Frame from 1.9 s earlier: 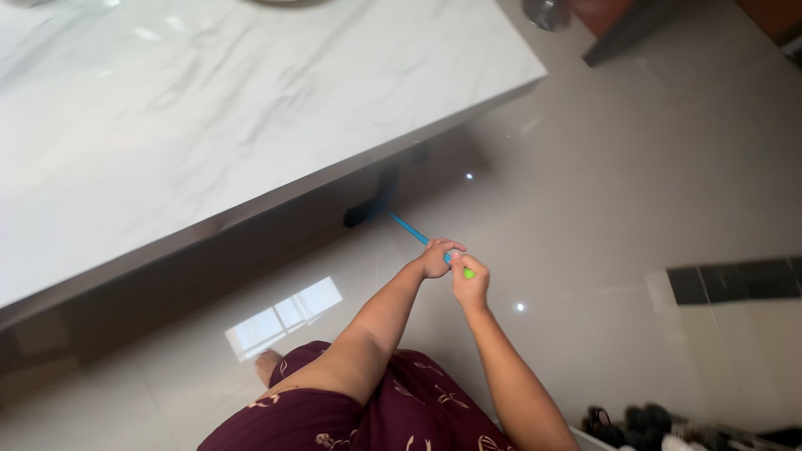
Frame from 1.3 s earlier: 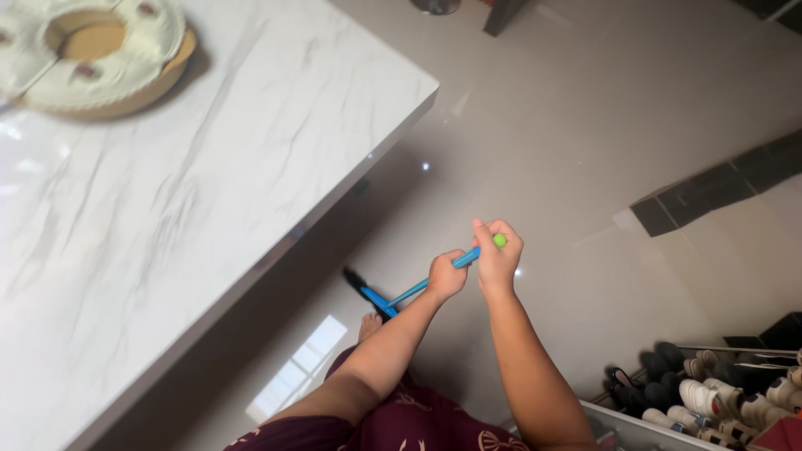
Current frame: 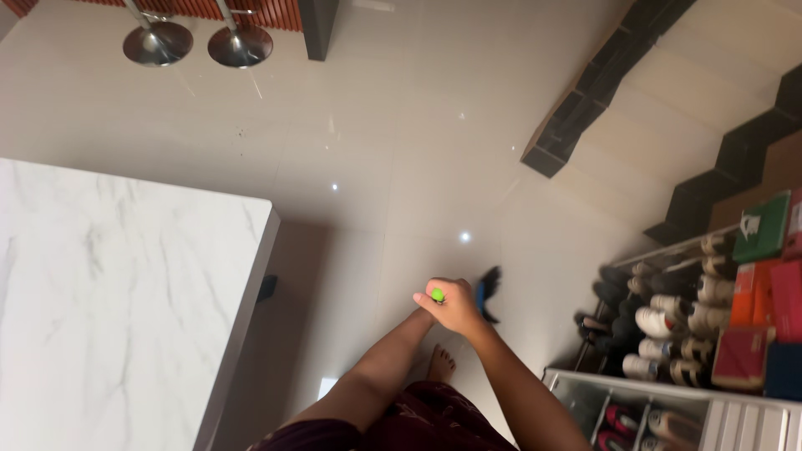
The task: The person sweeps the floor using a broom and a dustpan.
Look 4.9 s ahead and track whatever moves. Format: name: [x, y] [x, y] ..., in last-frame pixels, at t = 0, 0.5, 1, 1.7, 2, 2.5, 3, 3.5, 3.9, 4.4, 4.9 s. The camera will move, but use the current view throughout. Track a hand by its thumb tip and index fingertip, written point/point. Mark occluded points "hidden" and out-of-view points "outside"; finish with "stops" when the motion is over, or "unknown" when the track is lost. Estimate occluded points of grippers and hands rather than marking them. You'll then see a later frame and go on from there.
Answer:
blue broom with black bristles: [480, 296] [385, 236] [521, 226] [476, 149] [367, 130] [322, 58] [342, 117] [300, 64] [330, 97] [251, 76] [211, 103]
left hand: [471, 297]/[475, 289] [423, 243]/[417, 232] [574, 233]/[576, 221] [491, 172]/[487, 173] [404, 138]/[402, 138] [368, 59]/[359, 62] [335, 96]/[338, 104] [321, 86]/[322, 93] [324, 88]/[328, 93] [277, 86]/[277, 95] [210, 91]/[209, 94]
right hand: [418, 298]/[435, 305] [432, 233]/[434, 246] [627, 195]/[620, 211] [488, 127]/[494, 144] [411, 106]/[412, 122] [378, 2]/[385, 12] [311, 40]/[329, 44] [337, 73]/[344, 66] [305, 28]/[324, 27] [285, 66]/[292, 62] [171, 37]/[190, 41]

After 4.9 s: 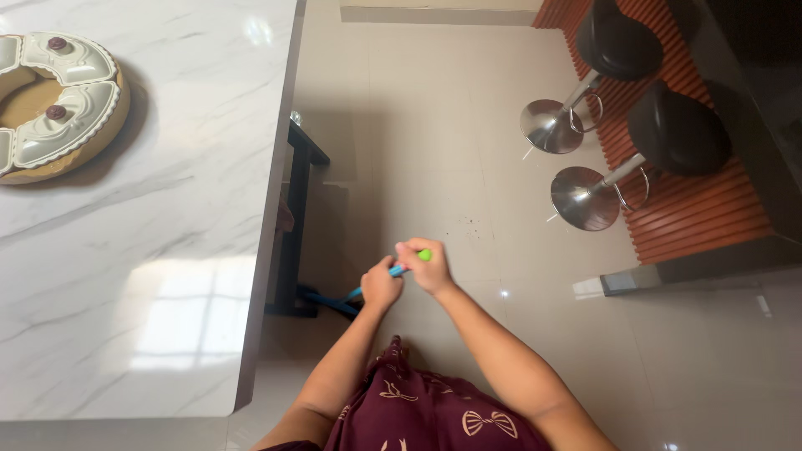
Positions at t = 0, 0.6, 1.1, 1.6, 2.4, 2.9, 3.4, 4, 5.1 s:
blue broom with black bristles: [356, 293] [407, 190] [416, 272] [442, 241] [652, 450] [619, 318] [521, 211] [675, 308] [716, 350]
left hand: [399, 268]/[397, 267] [435, 221]/[427, 216] [477, 255]/[483, 249] [466, 260]/[468, 256] outside [635, 361]/[631, 355] [540, 254]/[544, 253] [658, 352]/[652, 347] [791, 430]/[778, 416]
right hand: [400, 245]/[407, 264] [416, 221]/[421, 227] [482, 210]/[488, 235] [451, 272]/[457, 279] outside [652, 346]/[649, 367] [587, 261]/[580, 270] [690, 305]/[683, 315] outside

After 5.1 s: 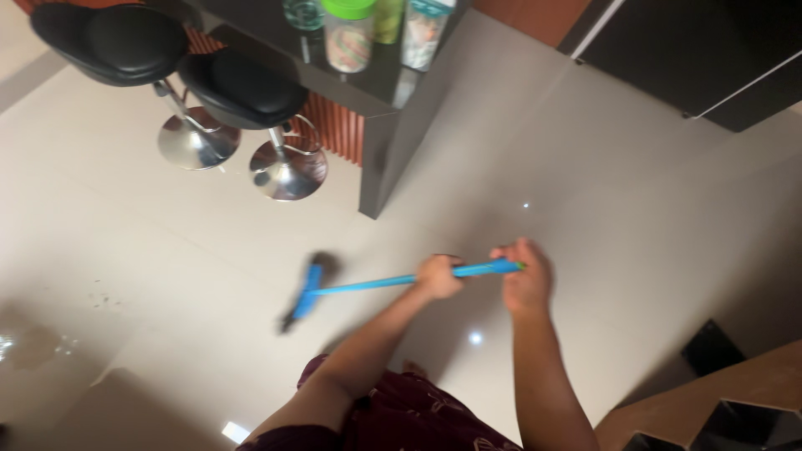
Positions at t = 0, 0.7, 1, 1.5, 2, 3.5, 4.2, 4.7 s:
blue broom with black bristles: [395, 281] [444, 243] [383, 279] [489, 255] [463, 242] [233, 206] [159, 163] [158, 133]
black bar stool with chrome base: [261, 118] [261, 118] [261, 118] [261, 118] [261, 118] [261, 118] [261, 118] [255, 103]
left hand: [473, 279]/[465, 272] [482, 252]/[477, 250] [424, 274]/[418, 278] [523, 256]/[521, 250] [470, 256]/[468, 253] [288, 193]/[282, 189] [198, 142]/[199, 142] [199, 112]/[197, 115]
right hand: [525, 244]/[517, 250] [479, 250]/[490, 263] [446, 273]/[447, 284] [560, 236]/[562, 249] [444, 272]/[450, 272] [250, 173]/[263, 184] [197, 94]/[198, 106] [212, 119]/[224, 98]

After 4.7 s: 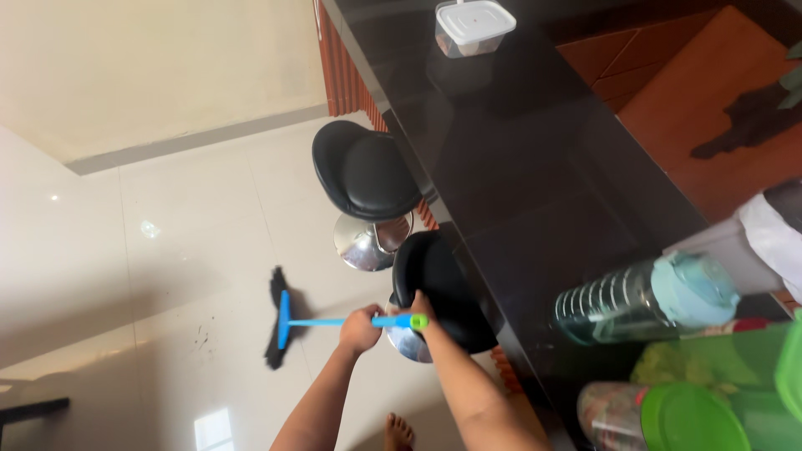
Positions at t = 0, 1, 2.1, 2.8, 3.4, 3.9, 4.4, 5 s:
blue broom with black bristles: [333, 322] [281, 380] [443, 412] [353, 311] [327, 381] [348, 383] [314, 366] [369, 330]
black bar stool with chrome base: [441, 291] [402, 389] outside stops
left hand: [384, 320]/[380, 319] [344, 402]/[339, 367] [450, 420]/[452, 417] [391, 340]/[394, 332] [401, 395]/[412, 388] [404, 396]/[402, 390] [382, 378]/[391, 372] [408, 362]/[410, 350]
right hand: [391, 308]/[417, 285] outside/[372, 447] [387, 412]/[393, 430] [362, 336]/[360, 354] [433, 404]/[412, 433] [389, 384]/[381, 404] [419, 393]/[401, 409] [371, 369]/[374, 387]

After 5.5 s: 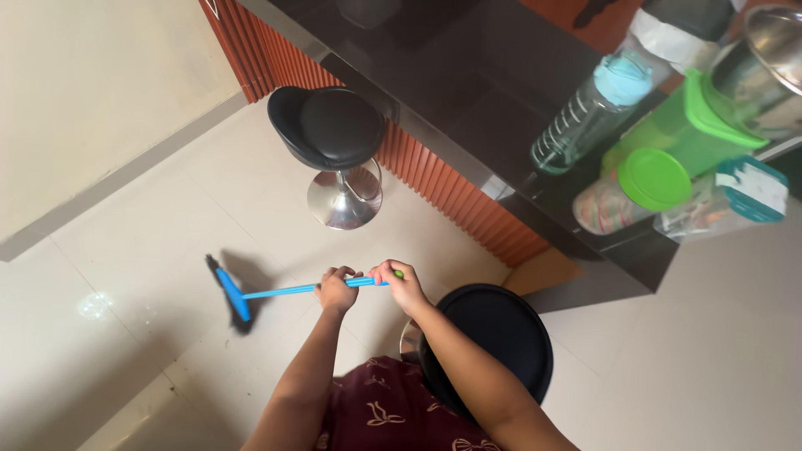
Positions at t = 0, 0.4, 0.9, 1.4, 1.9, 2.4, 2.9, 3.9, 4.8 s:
blue broom with black bristles: [305, 289] [375, 359] [391, 385] [394, 345] [389, 264] [372, 275] [438, 248] [204, 339] [246, 359]
black bar stool with chrome base: [482, 351] [482, 351] [479, 350] [481, 312] [461, 229] [459, 216] [466, 217] [466, 217] hidden
left hand: [360, 274]/[352, 273] [433, 336]/[414, 324] [445, 379]/[422, 358] [447, 336]/[425, 310] [433, 241]/[422, 228] [404, 242]/[393, 237] [443, 247]/[437, 239] [247, 279]/[248, 297] [227, 307]/[225, 307]
right hand: [384, 259]/[381, 279] [454, 342]/[470, 315] [496, 402]/[495, 414] [479, 364]/[477, 365] [467, 259]/[465, 263] [461, 235]/[463, 238] [444, 263]/[457, 265] [248, 291]/[263, 292] [181, 307]/[209, 299]

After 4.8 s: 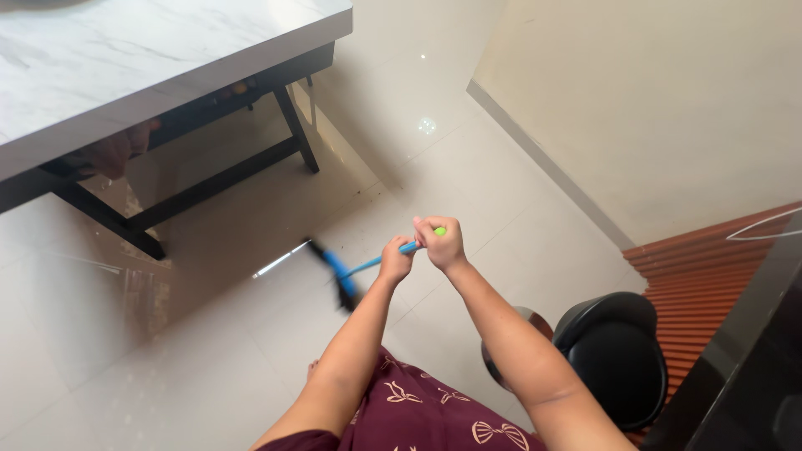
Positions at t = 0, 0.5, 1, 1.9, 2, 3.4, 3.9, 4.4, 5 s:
blue broom with black bristles: [367, 266] [405, 233] [402, 282] [216, 320] [194, 339] [183, 290] [272, 200] [373, 146] [416, 176]
left hand: [414, 247]/[414, 246] [443, 245]/[437, 246] [436, 249]/[436, 248] [265, 277]/[261, 269] [241, 297]/[237, 290] [240, 262]/[237, 260] [317, 203]/[321, 196] [407, 157]/[417, 152] [467, 166]/[465, 171]
right hand: [419, 223]/[423, 243] [450, 263]/[464, 274] [438, 213]/[450, 236] [237, 249]/[250, 266] [216, 275]/[224, 287] [224, 256]/[228, 267] [331, 191]/[330, 204] [414, 115]/[414, 131] [483, 92]/[483, 104]

